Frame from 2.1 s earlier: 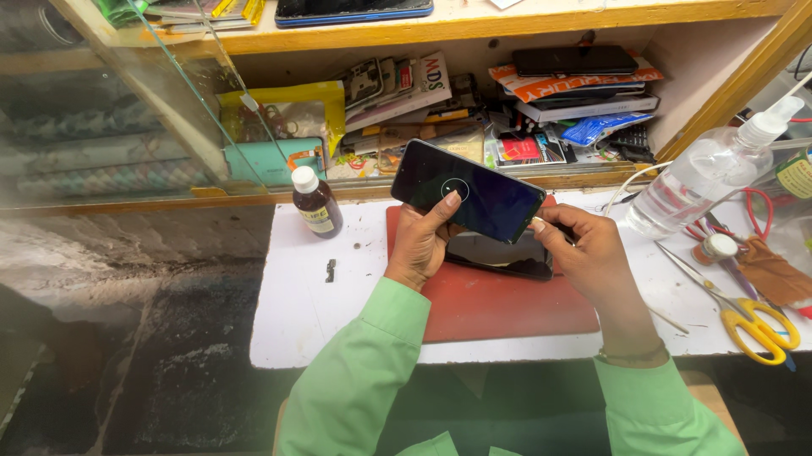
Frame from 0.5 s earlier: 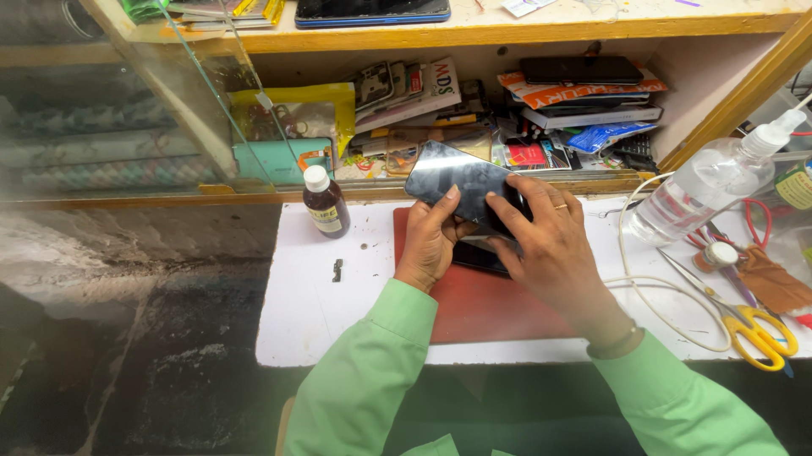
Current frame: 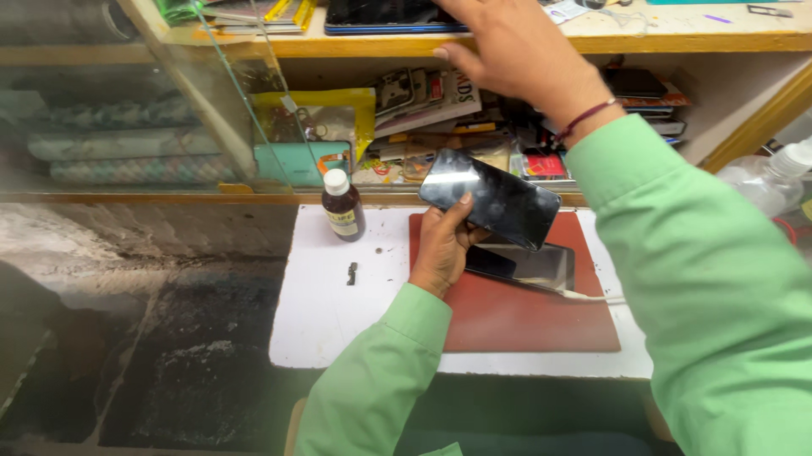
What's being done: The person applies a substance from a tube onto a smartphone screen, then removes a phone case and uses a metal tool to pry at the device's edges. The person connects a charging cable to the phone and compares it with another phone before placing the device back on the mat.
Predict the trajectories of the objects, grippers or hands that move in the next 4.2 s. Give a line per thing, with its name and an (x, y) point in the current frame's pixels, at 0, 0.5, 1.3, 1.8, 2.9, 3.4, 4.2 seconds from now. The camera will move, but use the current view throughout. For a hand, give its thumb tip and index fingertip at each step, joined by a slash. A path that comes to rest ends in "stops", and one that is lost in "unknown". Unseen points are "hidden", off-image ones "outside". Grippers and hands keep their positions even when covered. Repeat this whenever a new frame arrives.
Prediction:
gray smartphone with black screen: (490, 199) (486, 200) (471, 223) (471, 225) (463, 220) stops
blue smartphone: (396, 13) (428, 0) (545, 258) (560, 251) (653, 279) (606, 254) (606, 250)
left hand: (466, 194)/(475, 192) (462, 195)/(469, 191) (454, 203)/(465, 188) (459, 205)/(469, 193) (450, 198)/(456, 190) stops

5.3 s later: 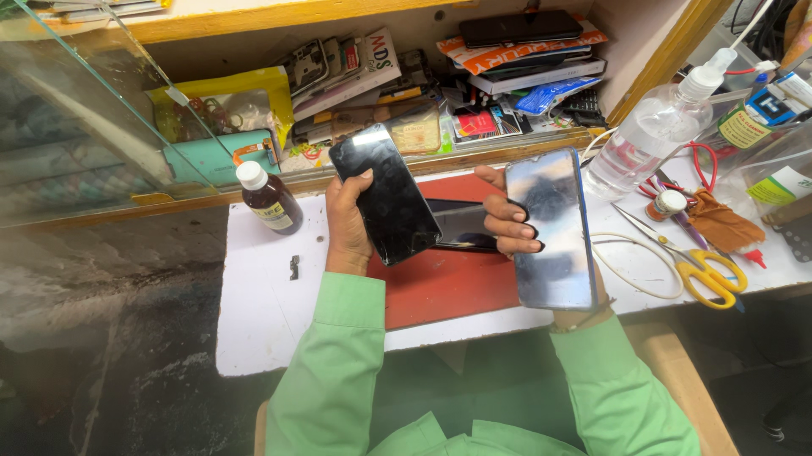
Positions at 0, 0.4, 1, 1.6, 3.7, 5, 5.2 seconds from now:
gray smartphone with black screen: (384, 194) (386, 195) (385, 193) (336, 212) (341, 204) (344, 197) (347, 198)
blue smartphone: (552, 231) (545, 235) (476, 412) (488, 426) outside hidden hidden
left hand: (367, 175)/(374, 163) (368, 174)/(377, 160) (368, 174)/(374, 159) (322, 186)/(355, 173) (291, 178)/(345, 183) (273, 179)/(367, 133) (276, 178)/(369, 135)
right hand: (540, 173)/(484, 175) (590, 158)/(461, 183) (513, 361)/(406, 390) (517, 399)/(454, 392) (239, 28)/outside (348, 269)/(376, 214) (346, 279)/(371, 218)

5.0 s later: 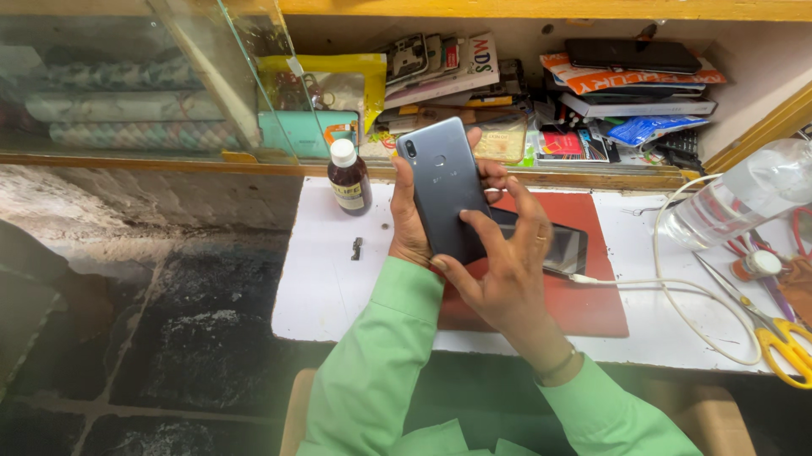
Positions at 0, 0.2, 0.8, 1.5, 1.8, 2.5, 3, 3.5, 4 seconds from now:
gray smartphone with black screen: (447, 190) (450, 191) (503, 154) (408, 132) (404, 133) (421, 154) stops
black smartphone: (549, 244) (549, 244) (549, 244) (549, 244) (549, 244) (549, 244) (549, 244) (544, 279) (529, 303)
white charging cable: (660, 282) (660, 282) (660, 282) (660, 282) (660, 282) (660, 282) (660, 282) (706, 298) (675, 297)
left hand: (386, 160)/(474, 131) (388, 160)/(476, 134) (445, 158)/(464, 177) (441, 168)/(450, 188) (438, 167)/(447, 187) (462, 190)/(467, 193) (476, 292)/(463, 247) (496, 287)/(488, 213) (486, 306)/(477, 245)
right hand: (434, 261)/(472, 212) (429, 269)/(468, 215) (528, 168)/(523, 141) (428, 130)/(425, 106) (424, 130)/(423, 103) (647, 356)/(650, 333) (610, 320)/(617, 293) (621, 273)/(624, 254) (515, 308)/(523, 236)

